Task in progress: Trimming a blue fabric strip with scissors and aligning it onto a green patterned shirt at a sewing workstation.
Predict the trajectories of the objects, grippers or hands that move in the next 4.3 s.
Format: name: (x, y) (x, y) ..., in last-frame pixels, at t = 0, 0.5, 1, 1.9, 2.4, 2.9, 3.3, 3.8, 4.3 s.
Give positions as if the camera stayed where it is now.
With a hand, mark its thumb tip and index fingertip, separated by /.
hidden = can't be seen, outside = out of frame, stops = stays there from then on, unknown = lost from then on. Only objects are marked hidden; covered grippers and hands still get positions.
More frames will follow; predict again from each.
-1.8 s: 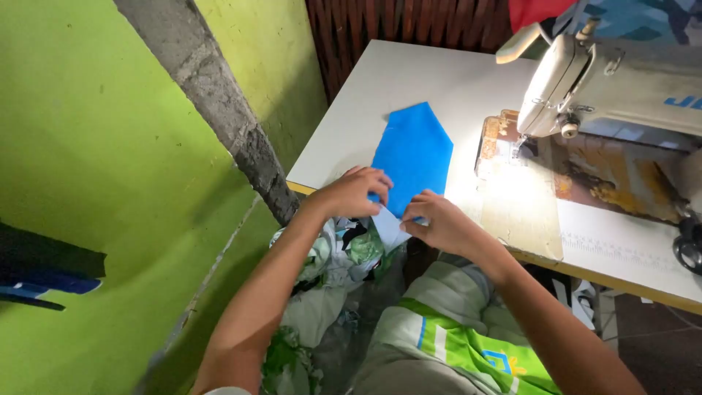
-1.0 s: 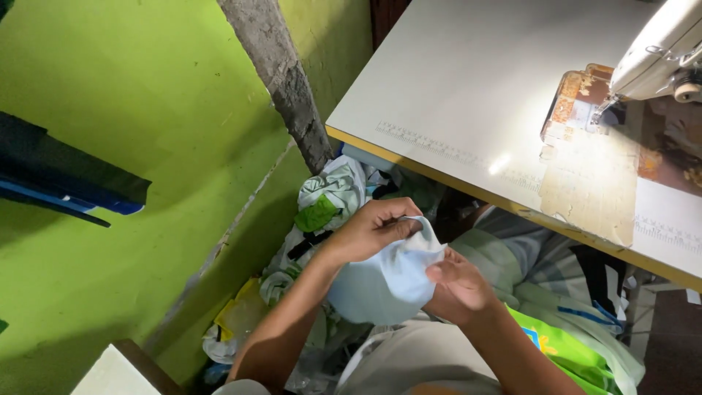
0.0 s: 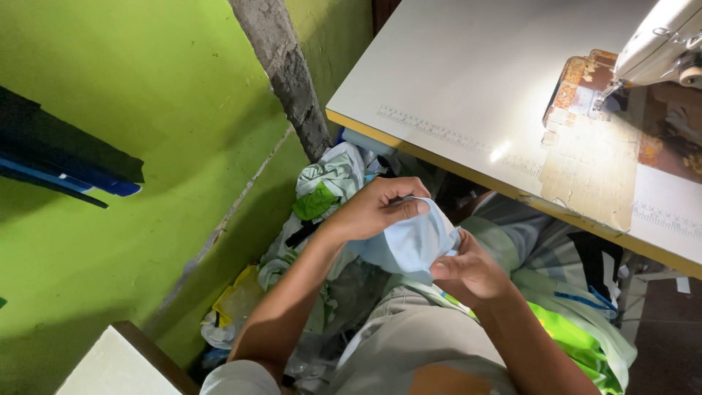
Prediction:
blue fabric strip: (411, 241) (463, 211) (483, 217) (429, 227) (447, 217) (433, 233) (438, 216) (493, 113) (459, 54)
left hand: (432, 201)/(426, 209) (459, 252)/(460, 259) (478, 267)/(477, 254) (428, 180)/(436, 183) (430, 200)/(430, 199) (416, 201)/(415, 203) (435, 209)/(443, 175) outside outside
right hand: (434, 270)/(434, 268) (465, 180)/(465, 169) (470, 183)/(477, 181) (467, 198)/(465, 192) (470, 206)/(470, 203) (469, 210)/(461, 205) (465, 195)/(461, 186) (454, 224)/(444, 151) (588, 187)/(583, 181)

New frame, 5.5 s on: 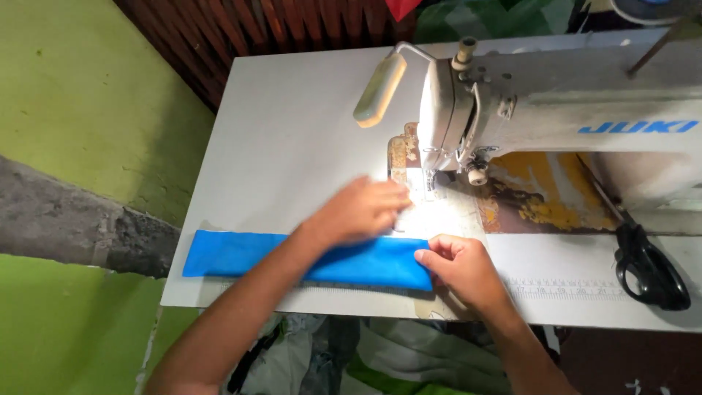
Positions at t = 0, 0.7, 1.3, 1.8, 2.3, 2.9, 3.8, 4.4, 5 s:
blue fabric strip: (318, 263) (311, 257) (317, 258) (324, 232) (322, 234) (321, 235) (319, 210) stops
left hand: (392, 211)/(413, 200) (424, 238)/(425, 241) (425, 236)/(426, 240) (433, 207)/(430, 204) (434, 209)/(429, 208) (426, 205)/(425, 202) (421, 215)/(426, 200) (422, 213)/(426, 194) (419, 214)/(426, 194)
right hand: (420, 258)/(418, 262) (423, 268)/(422, 272) (433, 280)/(433, 288) (442, 242)/(447, 259) (439, 242)/(439, 230) (438, 246)/(436, 225) (438, 225)/(434, 202) stops

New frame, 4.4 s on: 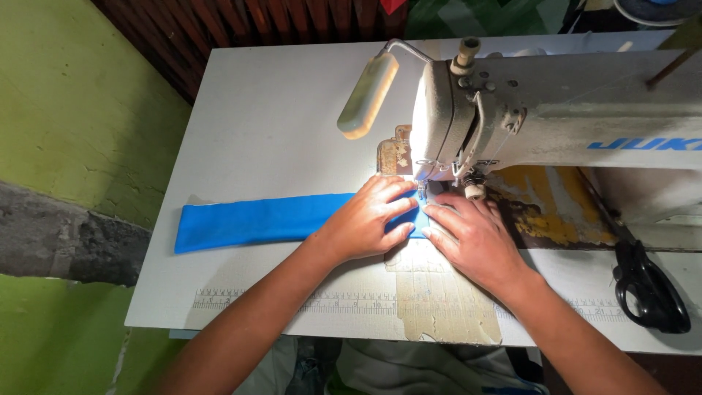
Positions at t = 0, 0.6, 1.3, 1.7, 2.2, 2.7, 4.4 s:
blue fabric strip: (302, 217) (303, 216) (301, 213) (301, 211) (299, 202) (297, 192) (299, 227)
left hand: (414, 226)/(418, 204) (411, 226)/(418, 203) (400, 250)/(416, 238) (397, 243)/(415, 235) (394, 229)/(415, 223) (389, 212)/(415, 210) (305, 265)/(315, 240)
right hand: (430, 234)/(426, 210) (429, 232)/(426, 209) (426, 250)/(421, 240) (431, 245)/(423, 233) (434, 234)/(422, 222) (439, 227)/(423, 208) unknown

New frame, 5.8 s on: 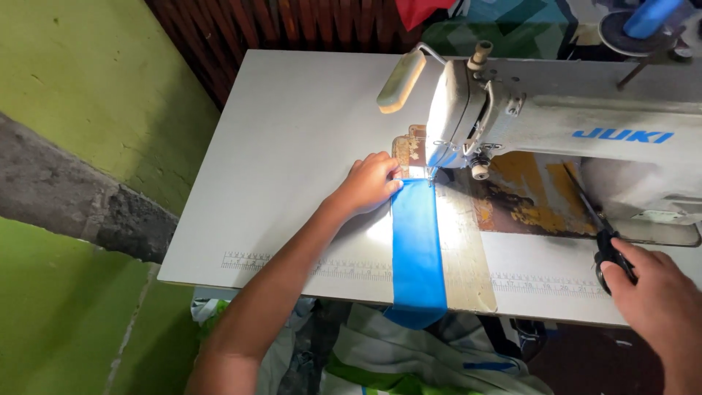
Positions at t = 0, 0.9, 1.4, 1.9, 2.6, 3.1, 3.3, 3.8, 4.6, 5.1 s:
blue fabric strip: (417, 255) (405, 249) (405, 253) (415, 266) (415, 266) (422, 278) (422, 288) (421, 293) (426, 291) (425, 264)
black-handled scissors: (607, 241) (424, 260) (421, 261) (421, 256) (591, 251) (600, 243) stops
left hand: (398, 181)/(393, 183) (380, 174)/(373, 184) (380, 176)/(372, 185) (383, 182)/(377, 189) (340, 322)/(348, 324) (402, 341)/(405, 341) (404, 348)/(406, 349) (393, 337)/(392, 341) (428, 238)/(429, 199) (429, 236)/(433, 202)
right hand: (610, 261)/(621, 237) (446, 261)/(422, 240) (424, 268)/(422, 236) (423, 262)/(416, 231) (586, 279)/(606, 244) (442, 350)/(446, 339) (437, 336)/(428, 326) (433, 335)/(426, 339) (429, 340)/(420, 327) (458, 307)/(463, 286)

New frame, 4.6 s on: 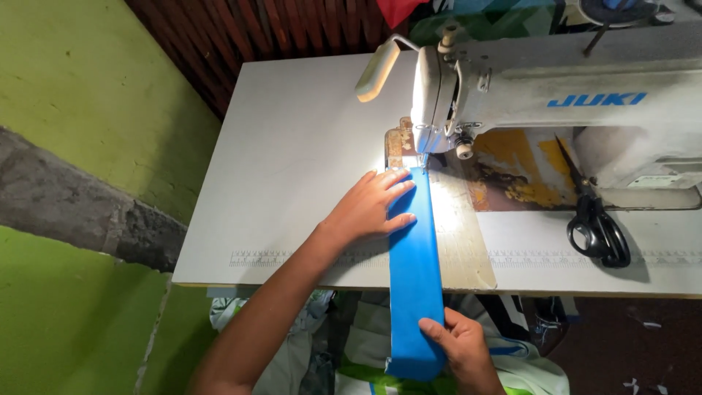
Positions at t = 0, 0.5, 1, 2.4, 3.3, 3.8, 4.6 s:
blue fabric strip: (416, 269) (414, 244) (411, 237) (411, 222) (408, 218) (407, 227) (405, 237)
left hand: (416, 220)/(415, 184) (417, 218)/(420, 186) (416, 218)/(420, 187) (414, 190)/(419, 164) (405, 168)/(411, 141) (363, 308)/(366, 308) (397, 307)/(397, 315)
right hand: (423, 317)/(417, 308) (447, 282)/(451, 262) (431, 277)/(426, 253) (429, 243)/(428, 226) (439, 217)/(435, 202) (420, 328)/(416, 329) (435, 313)/(429, 314)

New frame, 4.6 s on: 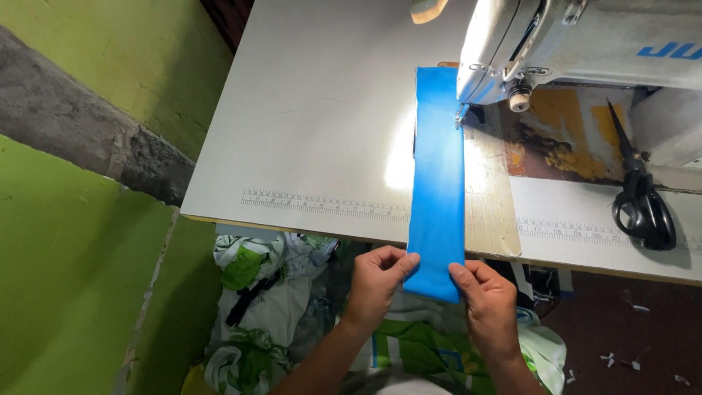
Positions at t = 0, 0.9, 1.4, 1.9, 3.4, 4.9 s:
blue fabric strip: (438, 184) (446, 158) (443, 153) (444, 145) (442, 105) (444, 107)
left hand: (416, 257)/(415, 264) (450, 232)/(458, 190) (450, 227)/(456, 188) (452, 193)/(457, 158) (435, 191)/(434, 188) (448, 196)/(452, 175)
right hand: (454, 266)/(445, 268) (471, 249)/(472, 242) (456, 236)/(454, 216) (458, 202)/(456, 183) (451, 199)/(453, 188) (463, 228)/(457, 206)

